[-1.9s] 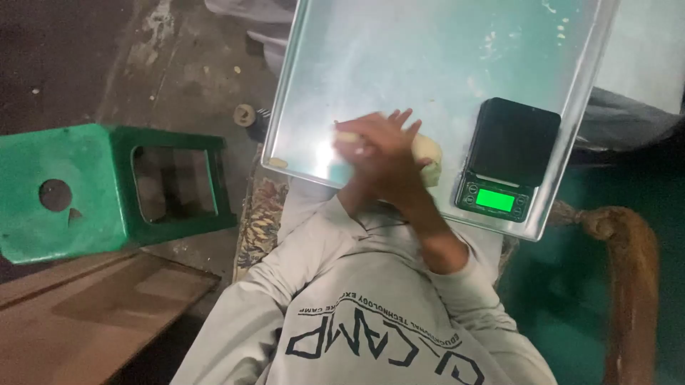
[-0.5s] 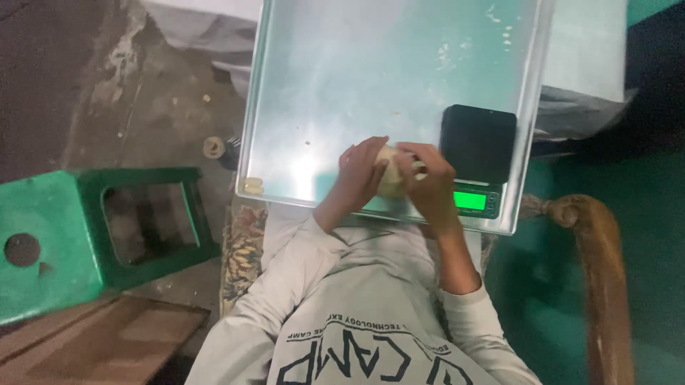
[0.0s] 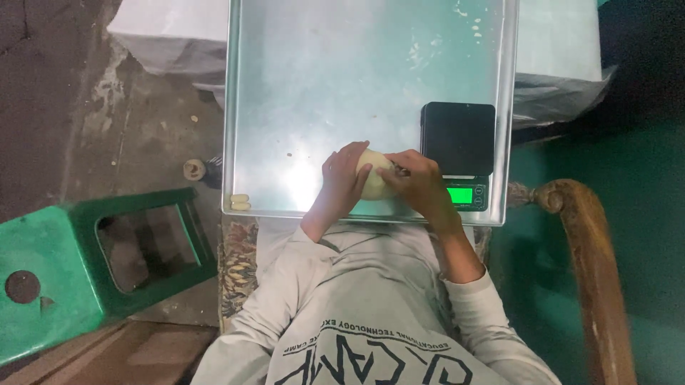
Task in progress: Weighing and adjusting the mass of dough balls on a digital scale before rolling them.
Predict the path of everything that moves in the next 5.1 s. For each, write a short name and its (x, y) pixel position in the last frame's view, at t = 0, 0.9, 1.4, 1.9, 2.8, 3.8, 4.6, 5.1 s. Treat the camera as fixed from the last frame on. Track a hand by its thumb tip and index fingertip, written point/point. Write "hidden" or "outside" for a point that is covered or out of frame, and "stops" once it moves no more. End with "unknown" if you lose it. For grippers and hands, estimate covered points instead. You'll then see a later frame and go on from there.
small oblong dough piece: hidden (409, 156) (469, 136) (462, 140) (462, 140) (458, 142) (459, 142) (464, 142)
right hand: (378, 172)/(385, 158) (416, 155)/(413, 148) (467, 138)/(466, 120) (431, 155)/(429, 145) (404, 162)/(401, 165) (455, 137)/(458, 135) (503, 140)/(499, 130) (455, 146)/(461, 139)

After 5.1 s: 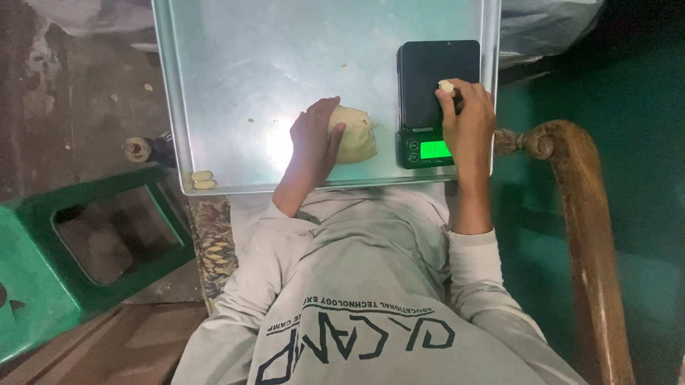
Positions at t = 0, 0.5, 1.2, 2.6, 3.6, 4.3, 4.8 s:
left hand: (343, 123)/(338, 100) (357, 156)/(361, 137) (348, 128)/(349, 106) (349, 130)/(349, 107) (293, 115)/(321, 82) (228, 152)/(273, 84) (311, 144)/(333, 107)
right hand: (437, 93)/(443, 85) (362, 148)/(353, 147) (430, 97)/(438, 79) (456, 90)/(460, 84) (407, 110)/(407, 103) (318, 171)/(329, 145) (419, 100)/(416, 104)

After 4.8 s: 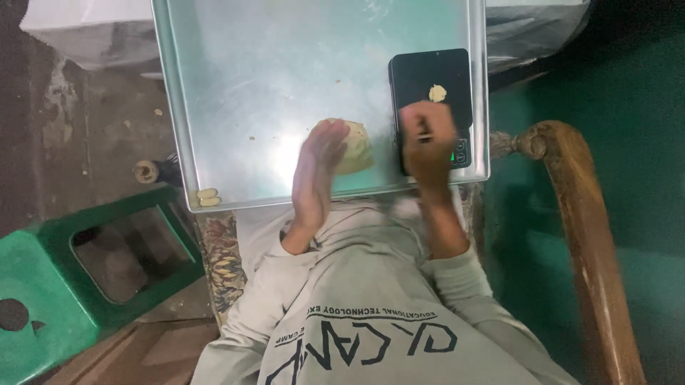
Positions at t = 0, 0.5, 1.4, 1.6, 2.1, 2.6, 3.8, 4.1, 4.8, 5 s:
small oblong dough piece: (437, 93) (428, 94) (353, 154) (354, 154) (340, 164) hidden hidden (349, 160) stops
left hand: (305, 158)/(326, 122) (320, 137)/(331, 126) (358, 162)/(358, 133) (355, 159)/(361, 139) (340, 161)/(349, 159) (351, 164)/(355, 142) (346, 165)/(349, 161) (352, 161)/(351, 140) (340, 159)/(346, 153) (341, 154)/(348, 148)
right hand: (408, 110)/(405, 114) (418, 95)/(421, 93) (356, 152)/(351, 140) (355, 148)/(347, 144) (349, 158)/(332, 165) (345, 158)/(343, 167) (353, 151)/(337, 166) (346, 150)/(342, 159) (348, 154)/(338, 157) (348, 156)/(336, 152)

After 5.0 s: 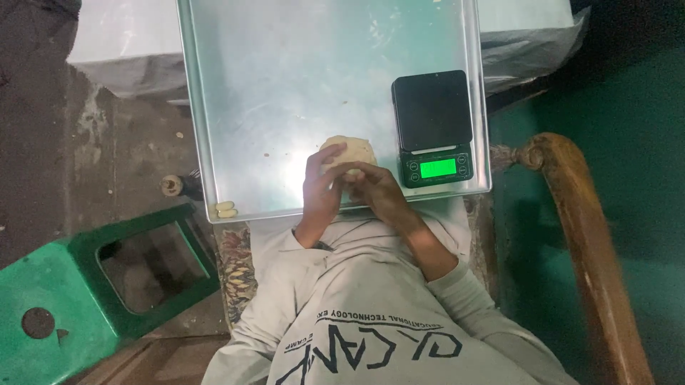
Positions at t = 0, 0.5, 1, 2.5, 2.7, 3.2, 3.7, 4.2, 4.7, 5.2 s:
left hand: (349, 169)/(356, 163) (361, 177)/(367, 155) (357, 173)/(362, 151) (363, 179)/(364, 158) (352, 176)/(357, 167) (358, 176)/(365, 157) (350, 175)/(355, 164) (368, 181)/(367, 153) (368, 171)/(365, 144) (366, 185)/(366, 167)
right hand: (357, 171)/(345, 168) (364, 161)/(357, 175) (362, 167)/(353, 176) (366, 164)/(357, 185) (366, 164)/(349, 183) (360, 168)/(353, 179) (358, 168)/(347, 174) (362, 166)/(357, 169) (360, 168)/(356, 170) (368, 168)/(364, 171)

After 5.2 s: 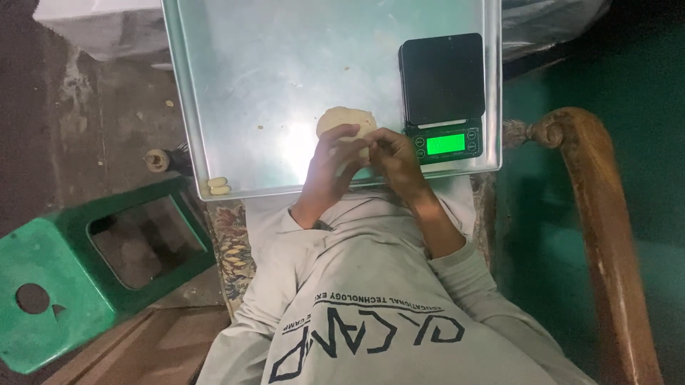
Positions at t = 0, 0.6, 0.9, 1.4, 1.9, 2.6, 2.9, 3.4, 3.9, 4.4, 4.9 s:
small oblong dough piece: (363, 154) (361, 149) (360, 151) (348, 151) (363, 146) (356, 152) (353, 155) (356, 154) (341, 153) (347, 153) (352, 154)
left hand: (368, 162)/(369, 141) (363, 154)/(363, 116) (366, 156)/(352, 115) (358, 154)/(357, 141) (365, 153)/(362, 127) (365, 152)/(367, 140) (356, 155)/(359, 144) (358, 157)/(359, 145) (361, 162)/(363, 148) stops
right hand: (371, 143)/(367, 146) (366, 142)/(369, 146) (367, 142)/(359, 143) (359, 140)/(348, 155) (367, 137)/(353, 141) (360, 140)/(354, 153) (360, 145)/(359, 161) (356, 149)/(358, 160) (355, 157)/(354, 161) stops

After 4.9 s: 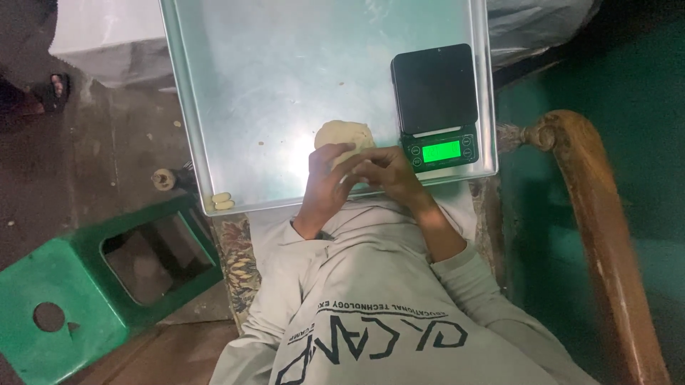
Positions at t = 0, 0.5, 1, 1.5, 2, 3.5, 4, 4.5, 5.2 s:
small oblong dough piece: (348, 165) (354, 165) (357, 166) (356, 167) (358, 166) (358, 132) (237, 172) (219, 188) (209, 192)
left hand: (361, 170)/(362, 155) (354, 165)/(359, 156) (355, 167)/(360, 158) (357, 169)/(359, 158) (357, 168)/(363, 156) (366, 155)/(320, 115) (369, 152)/(333, 116) stops
right hand: (353, 165)/(353, 170) (355, 160)/(351, 165) (351, 169)/(352, 170) (354, 168)/(352, 169) (352, 170)/(347, 163) (361, 132)/(357, 142) (248, 174)/(239, 170) (227, 188)/(222, 186) (314, 145)/(310, 138)

